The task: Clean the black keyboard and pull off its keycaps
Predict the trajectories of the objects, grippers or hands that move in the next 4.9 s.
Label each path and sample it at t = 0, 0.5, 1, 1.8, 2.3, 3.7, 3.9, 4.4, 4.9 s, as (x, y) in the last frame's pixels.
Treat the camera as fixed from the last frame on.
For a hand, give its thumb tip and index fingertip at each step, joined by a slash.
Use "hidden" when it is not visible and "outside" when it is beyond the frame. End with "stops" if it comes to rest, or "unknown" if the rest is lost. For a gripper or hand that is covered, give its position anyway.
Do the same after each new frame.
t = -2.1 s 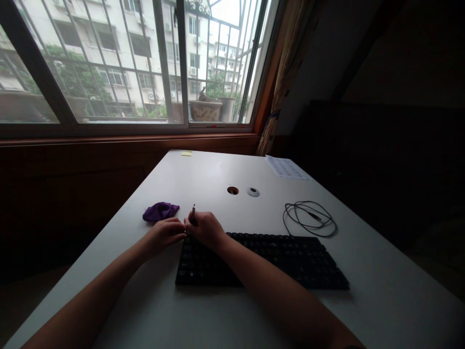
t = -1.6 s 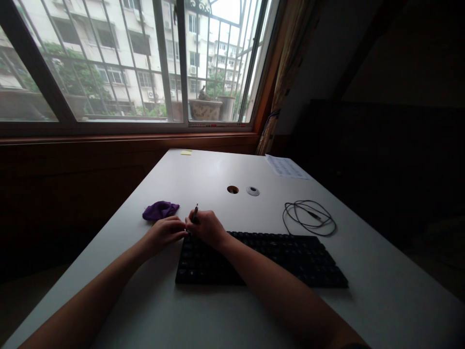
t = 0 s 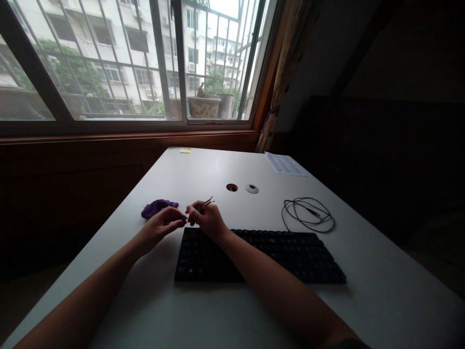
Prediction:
wire keycap puller with black handle: (199, 209) (200, 209) (200, 209) (200, 207) (192, 202) (193, 215) (195, 214) (225, 202) (309, 223)
black keycap: (185, 220) (184, 219) (183, 219) (180, 218) (174, 211) (174, 213) (171, 210) (180, 214) (187, 205)
left hand: (183, 222)/(184, 217) (182, 222)/(182, 216) (182, 223)/(181, 217) (184, 223)/(182, 217) (177, 218)/(173, 211) (175, 214)/(172, 209) (171, 211)/(169, 202) (179, 218)/(176, 211) (189, 210)/(188, 206)
right hand: (188, 208)/(187, 214) (188, 206)/(186, 212) (189, 206)/(187, 212) (191, 204)/(189, 209) (203, 193)/(206, 193) (181, 219)/(185, 218) (184, 217)/(187, 216) (214, 205)/(215, 206) (297, 219)/(296, 220)

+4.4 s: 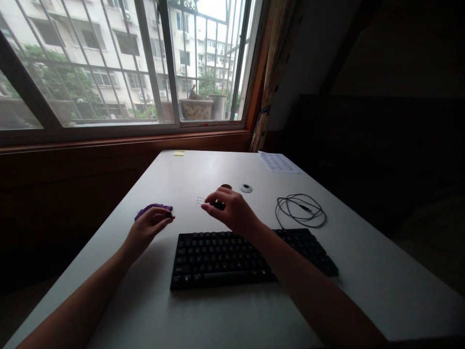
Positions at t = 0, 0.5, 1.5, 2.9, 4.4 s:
wire keycap puller with black handle: (216, 204) (300, 219) (299, 223) stops
black keycap: (173, 217) (180, 208) (181, 200) stops
left hand: (172, 222)/(170, 215) (182, 213)/(181, 209) (181, 201)/(182, 200) (183, 202)/(182, 200) (181, 201)/(179, 197)
right hand: (205, 207)/(206, 207) (288, 216)/(288, 217) (287, 222)/(287, 222) stops

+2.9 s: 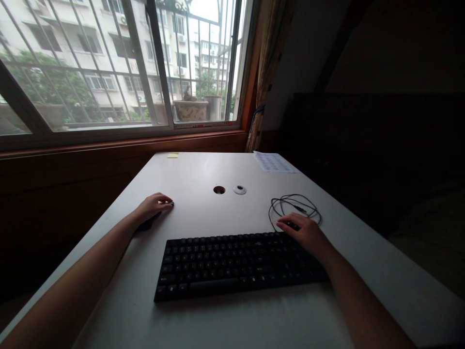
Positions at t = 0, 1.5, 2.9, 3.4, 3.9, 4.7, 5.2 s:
wire keycap puller with black handle: (292, 225) (289, 226) (288, 227) (275, 229) (211, 252) (203, 256) (205, 249)
left hand: (173, 206)/(173, 203) (171, 205)/(170, 200) (167, 200)/(169, 195) (160, 222)/(166, 217) (179, 249)/(186, 242) (186, 255)/(190, 255) (178, 247)/(181, 252)
right hand: (280, 224)/(279, 225) (277, 225)/(276, 225) (276, 225)/(276, 225) (264, 229)/(261, 229) (204, 253)/(203, 253) (198, 261)/(197, 258) (205, 255)/(199, 250)

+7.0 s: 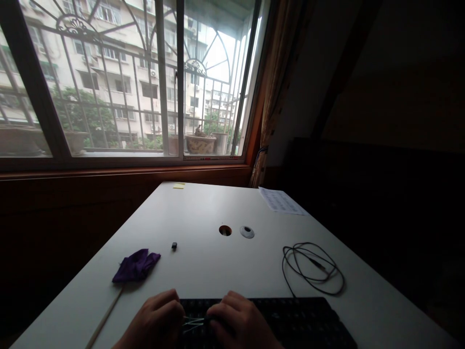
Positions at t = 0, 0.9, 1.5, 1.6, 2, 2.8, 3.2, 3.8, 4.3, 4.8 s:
wire keycap puller with black handle: (212, 320) (212, 318) (210, 316) (210, 317) (210, 318) (211, 318) (210, 316) (211, 320) (194, 283) (190, 290)
left hand: (179, 314)/(178, 327) (181, 312)/(178, 324) (180, 312)/(179, 321) (179, 313)/(178, 322) (179, 313)/(178, 322) (179, 316)/(178, 327) (179, 313)/(178, 323) (182, 321)/(183, 327) (169, 302)/(173, 303) (171, 304)/(173, 309)
right hand: (215, 326)/(210, 318) (216, 320)/(209, 314) (214, 320)/(206, 316) (213, 320)/(206, 316) (213, 318)/(206, 316) (214, 321)/(207, 317) (216, 319)/(207, 315) (208, 323)/(202, 319) (183, 292)/(189, 290) (183, 302)/(183, 300)

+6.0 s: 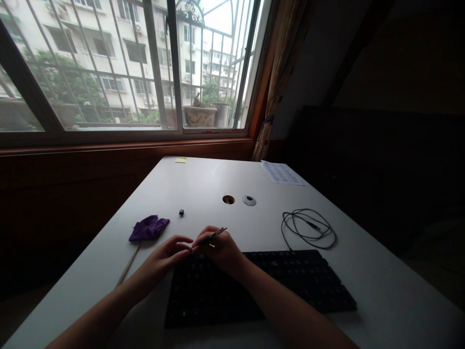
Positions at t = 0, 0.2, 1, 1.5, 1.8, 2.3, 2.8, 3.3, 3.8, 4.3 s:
wire keycap puller with black handle: (207, 239) (208, 240) (215, 228) (221, 234) (214, 245) (211, 249) (211, 248) (215, 216) (198, 210) (195, 208)
black keycap: (192, 249) (192, 249) (189, 252) (183, 242) (185, 246) (187, 250) (189, 248) (200, 219) (191, 215) (188, 213)
left hand: (189, 252)/(193, 245) (189, 251)/(190, 244) (187, 252)/(178, 253) (181, 242)/(176, 245) (182, 246)/(182, 248) (186, 250)/(186, 253) (183, 245)/(187, 247) (186, 256)/(187, 256) (182, 256)/(181, 259) (182, 257)/(181, 259)
right hand: (195, 251)/(194, 250) (194, 251)/(193, 250) (203, 236)/(206, 237) (211, 230)/(203, 229) (196, 247)/(193, 237) (192, 255)/(190, 247) (193, 254)/(192, 245) (204, 223)/(204, 217) (192, 215)/(192, 212) (190, 215)/(190, 208)

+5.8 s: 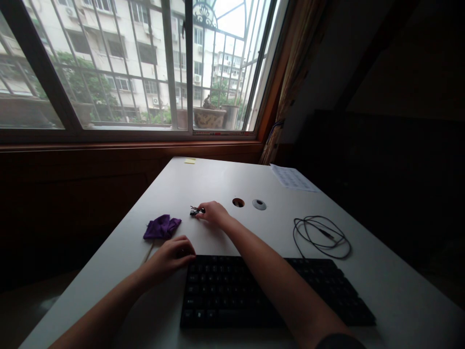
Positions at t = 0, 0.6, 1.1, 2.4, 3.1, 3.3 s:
wire keycap puller with black handle: (203, 210) (211, 207) (220, 238) (222, 239) stops
black keycap: hidden hidden (213, 259) (214, 255) (207, 251) (206, 252)
left hand: (196, 257)/(195, 260) (196, 257)/(194, 260) (196, 257)/(194, 259) (197, 257)/(195, 260) (202, 254)/(204, 248) (202, 253)/(205, 249)
right hand: (197, 216)/(198, 211) (201, 208)/(202, 211) (205, 243)/(215, 244) (211, 245)/(217, 252) (211, 251)/(209, 248) (212, 253)/(209, 248)

